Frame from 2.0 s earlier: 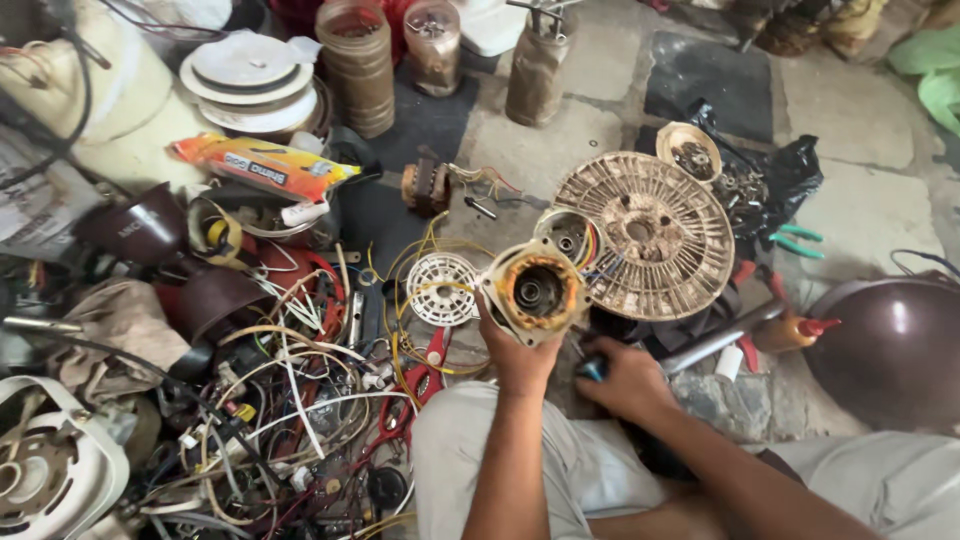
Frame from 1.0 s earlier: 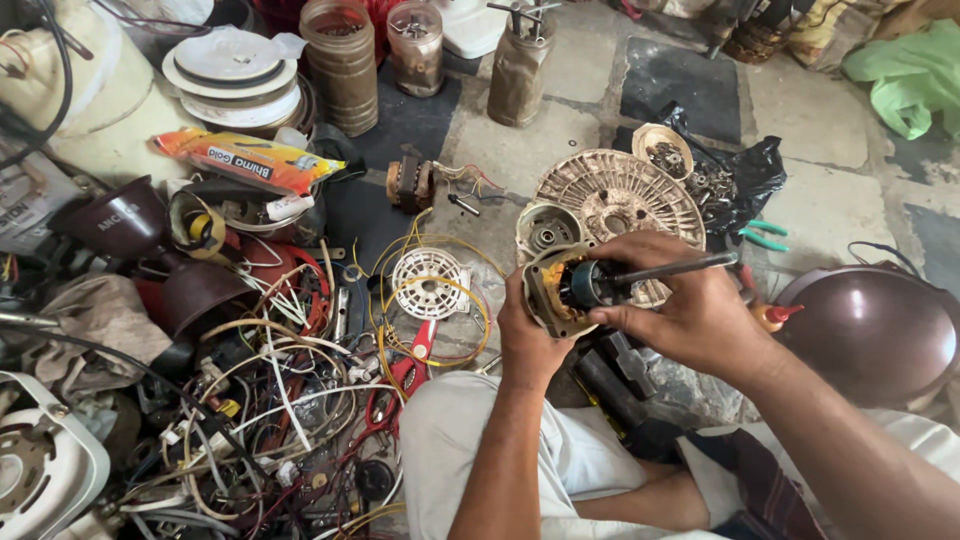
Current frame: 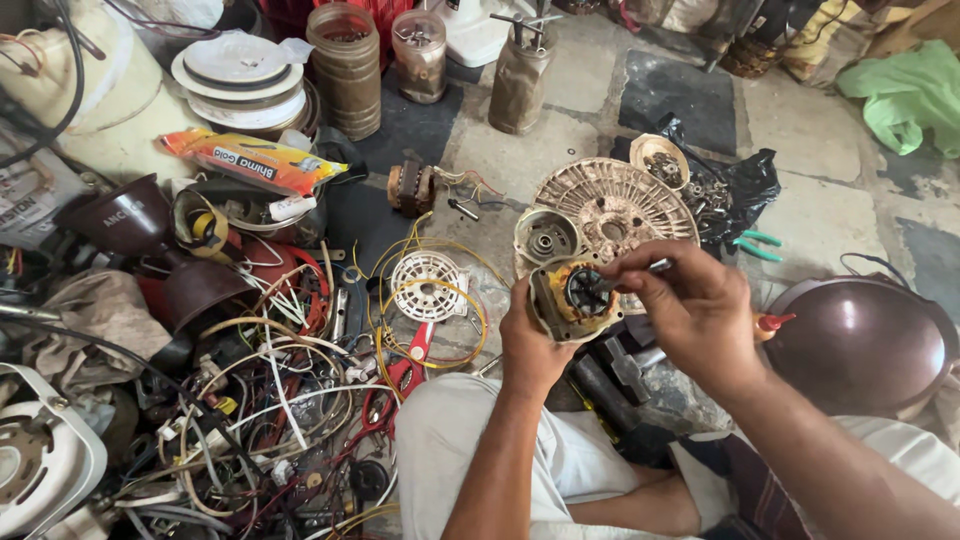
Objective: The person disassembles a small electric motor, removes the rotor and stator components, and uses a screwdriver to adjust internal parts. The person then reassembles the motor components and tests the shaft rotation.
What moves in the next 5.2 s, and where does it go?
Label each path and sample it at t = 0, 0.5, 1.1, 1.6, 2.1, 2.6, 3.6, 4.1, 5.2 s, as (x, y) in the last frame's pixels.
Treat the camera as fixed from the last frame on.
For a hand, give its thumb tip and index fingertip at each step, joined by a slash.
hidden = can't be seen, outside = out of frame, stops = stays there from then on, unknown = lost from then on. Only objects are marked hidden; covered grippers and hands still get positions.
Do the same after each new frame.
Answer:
motor stator with copper windings in housing: (573, 299) (576, 303) (587, 303) (589, 305) (593, 306) (620, 318) (629, 327) (632, 327) (645, 328)
rotor with steel shaft: (590, 289) (589, 293) (601, 293) (600, 297) (609, 296) (632, 308) (658, 325) (673, 324) (660, 319)
left hand: (596, 322)/(549, 278) (607, 330)/(554, 282) (614, 333)/(559, 279) (615, 332)/(560, 278) (622, 335)/(565, 280) (642, 361)/(581, 283) (648, 370)/(609, 288) (649, 369)/(607, 286) (675, 373)/(610, 277)
right hand: (623, 281)/(618, 268) (620, 273)/(622, 262) (617, 278)/(609, 261) (667, 270)/(661, 236) (664, 256)/(660, 256) (662, 299)/(659, 253) (644, 379)/(633, 285) (661, 376)/(649, 281) (659, 372)/(637, 286)

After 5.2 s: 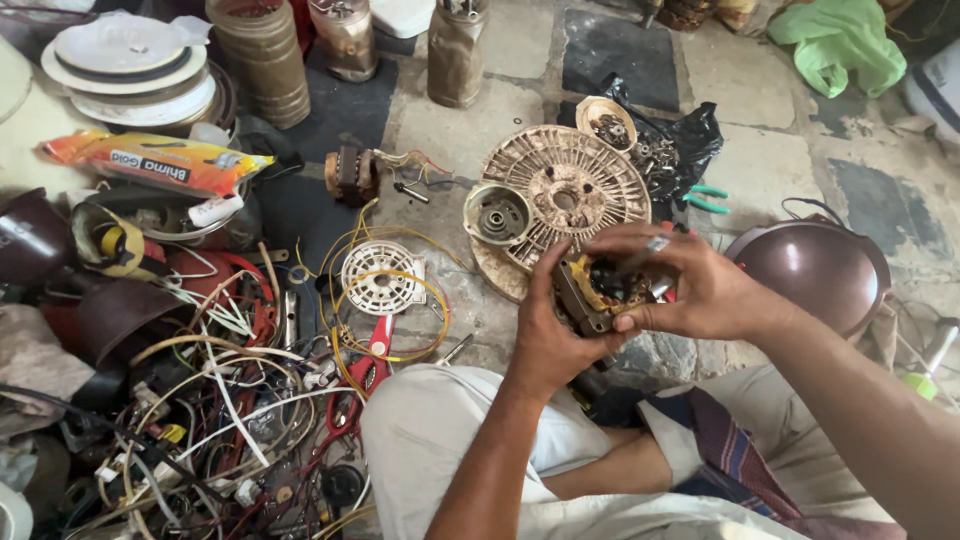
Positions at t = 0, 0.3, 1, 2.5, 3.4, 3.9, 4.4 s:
motor stator with copper windings in housing: (600, 289) (600, 292) (616, 268) (444, 377) (465, 395) (447, 402) (422, 406)
rotor with steel shaft: (615, 279) (606, 283) (643, 266) (449, 380) (481, 403) (459, 412) (427, 428)
left hand: (633, 331)/(561, 240) (636, 338)/(566, 245) (637, 316)/(596, 232) (492, 408)/(399, 340) (509, 436)/(422, 341) (494, 451)/(384, 351) (476, 447)/(371, 367)
right hand: (617, 333)/(589, 247) (612, 329)/(589, 251) (649, 279)/(642, 228) (475, 329)/(456, 324) (532, 360)/(524, 343) (512, 379)/(504, 358) (469, 406)/(450, 391)

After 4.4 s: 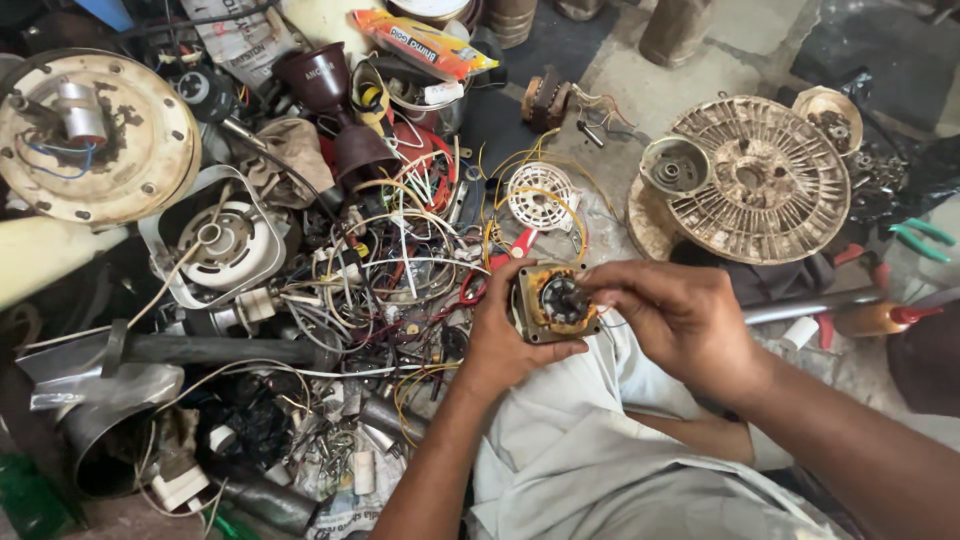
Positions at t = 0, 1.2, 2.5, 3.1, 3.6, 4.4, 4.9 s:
motor stator with copper windings in housing: (555, 303) (537, 309) (702, 281) (878, 306) (944, 307) (907, 303) (831, 300)
rotor with steel shaft: (564, 299) (548, 310) (714, 271) (919, 316) outside outside (928, 305)
left hand: (585, 352)/(529, 259) (571, 359)/(512, 268) (723, 341)/(662, 247) (875, 370)/(837, 250) (935, 372)/(911, 251) (910, 380)/(869, 249) (862, 377)/(813, 248)
right hand: (601, 296)/(591, 279) (562, 325)/(561, 290) (697, 327)/(701, 228) (844, 378)/(917, 262) (910, 389)/outside outside outside

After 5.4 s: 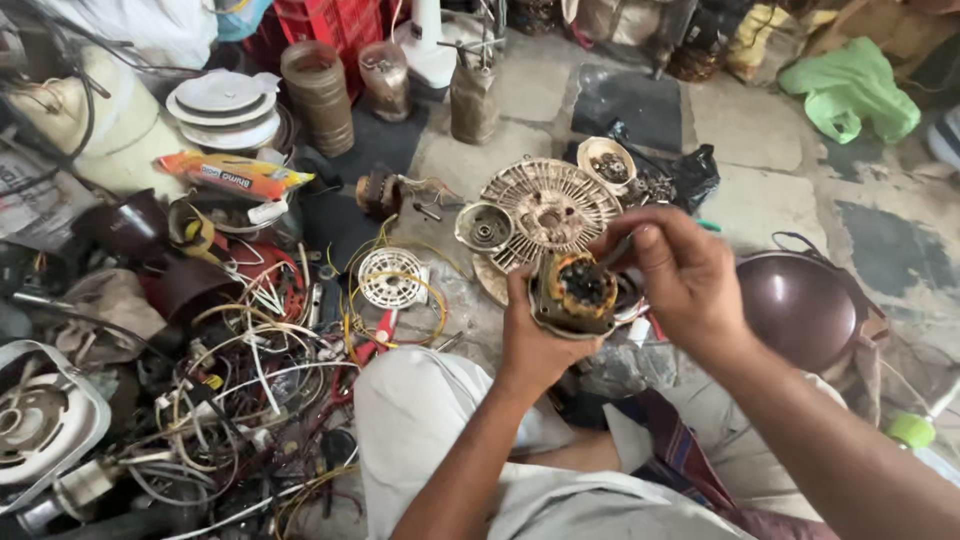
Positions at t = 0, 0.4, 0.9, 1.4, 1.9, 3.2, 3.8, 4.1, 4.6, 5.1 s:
motor stator with copper windings in housing: (573, 294) (576, 294) (571, 299) (596, 267) (604, 258) (584, 280) (587, 276) (574, 249) (582, 233) (578, 240)
rotor with steel shaft: (585, 280) (589, 284) (589, 284) (614, 254) (625, 257) (580, 282) (578, 262) (580, 244) (584, 225) (580, 233)
dark metal pipe: (575, 399) (575, 399) (575, 399) (575, 399) (575, 399) (575, 399) (575, 399) (575, 399) (546, 379) (598, 363)
left hand: (611, 340)/(551, 275) (608, 335)/(547, 267) (606, 330)/(544, 269) (625, 280)/(562, 240) (618, 274)/(569, 232) (542, 256)/(573, 246) (551, 251)/(575, 245) (537, 221)/(559, 229) (548, 203)/(567, 218) (546, 206)/(565, 221)
right hand: (638, 236)/(615, 227) (618, 253)/(613, 241) (628, 250)/(609, 236) (680, 228)/(682, 237) (588, 288)/(630, 221) (606, 273)/(624, 208) (602, 276)/(587, 255) (636, 247)/(640, 230) (553, 418)/(568, 389) (633, 357)/(603, 341)

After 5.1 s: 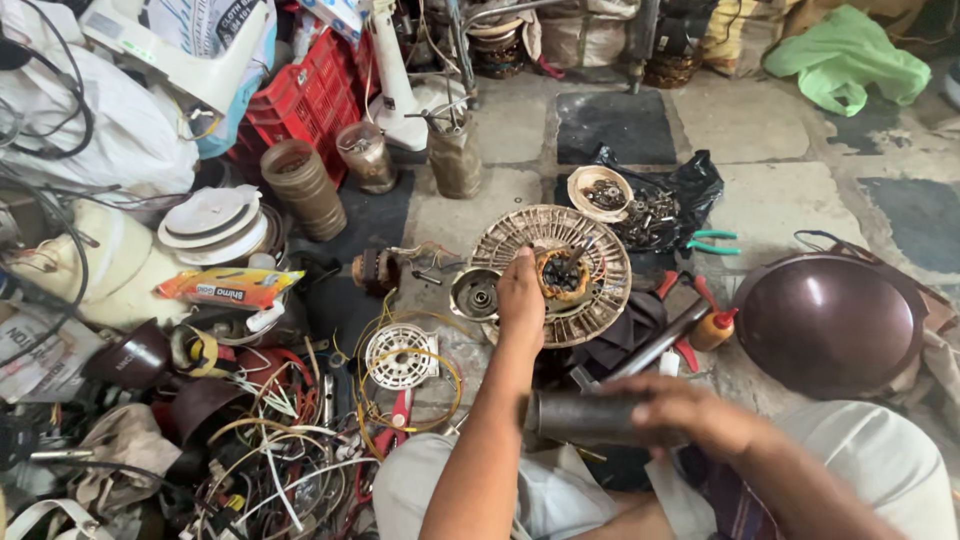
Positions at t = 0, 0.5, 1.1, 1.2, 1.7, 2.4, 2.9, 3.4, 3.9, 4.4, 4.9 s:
motor stator with copper windings in housing: (562, 279) (564, 278) (569, 305) (569, 305) (572, 302) (575, 290) (564, 284) (565, 302) (560, 380) (500, 396) (511, 387)
rotor with steel shaft: (562, 272) (566, 273) (567, 298) (567, 298) (565, 295) (572, 285) (579, 286) (573, 304) (550, 378) (496, 393) (508, 383)
metal motor end cap: (477, 294) (477, 294) (477, 294) (477, 294) (477, 294) (477, 294) (477, 294) (477, 294) (477, 294) (488, 301) (591, 276)
dark metal pipe: (603, 417) (603, 309) (558, 456) stops
left hand: (522, 252)/(545, 261) (528, 258)/(551, 273) (522, 278)/(550, 275) (527, 279)/(555, 276) (527, 279)/(552, 275) (529, 269)/(552, 263) (544, 272)/(536, 256) (536, 286)/(535, 274) (513, 357)/(539, 354) (459, 377)/(480, 366) (466, 363)/(485, 363)
right hand: (639, 404)/(607, 386) (664, 305)/(629, 280) (632, 320)/(632, 295) (613, 287)/(605, 250) (582, 267)/(582, 259) (592, 266)/(587, 256) (659, 295)/(655, 275) (638, 305)/(642, 289) (577, 354)/(595, 353) (507, 287)/(519, 276) (621, 255)/(566, 254)

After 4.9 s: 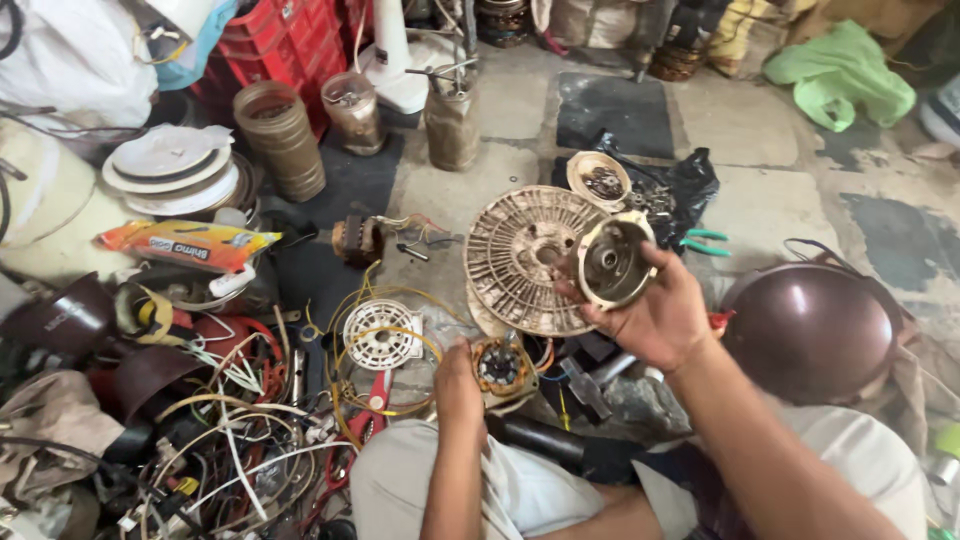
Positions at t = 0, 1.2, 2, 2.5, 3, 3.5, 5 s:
motor stator with copper windings in housing: (502, 369) (531, 338) (537, 302) (542, 295) (552, 304) (551, 304) (566, 286)
rotor with steel shaft: (499, 364) (536, 331) (570, 298) (591, 279) (593, 280) (594, 276) (641, 294)
metal motor end cap: (614, 261) (601, 323) (617, 296) (605, 277) (610, 276) (608, 276) (586, 280)
left hand: (457, 340)/(476, 342) (503, 292)/(509, 306) (520, 258)/(542, 261) (530, 248)/(556, 250) (534, 250)/(558, 250) (532, 248)/(557, 250) (602, 312)/(558, 254)
right hand: (645, 242)/(584, 235) (608, 374)/(598, 271) (622, 352)/(600, 249) (605, 333)/(594, 230) (609, 328)/(596, 230) (607, 323)/(603, 223) (597, 343)/(609, 242)

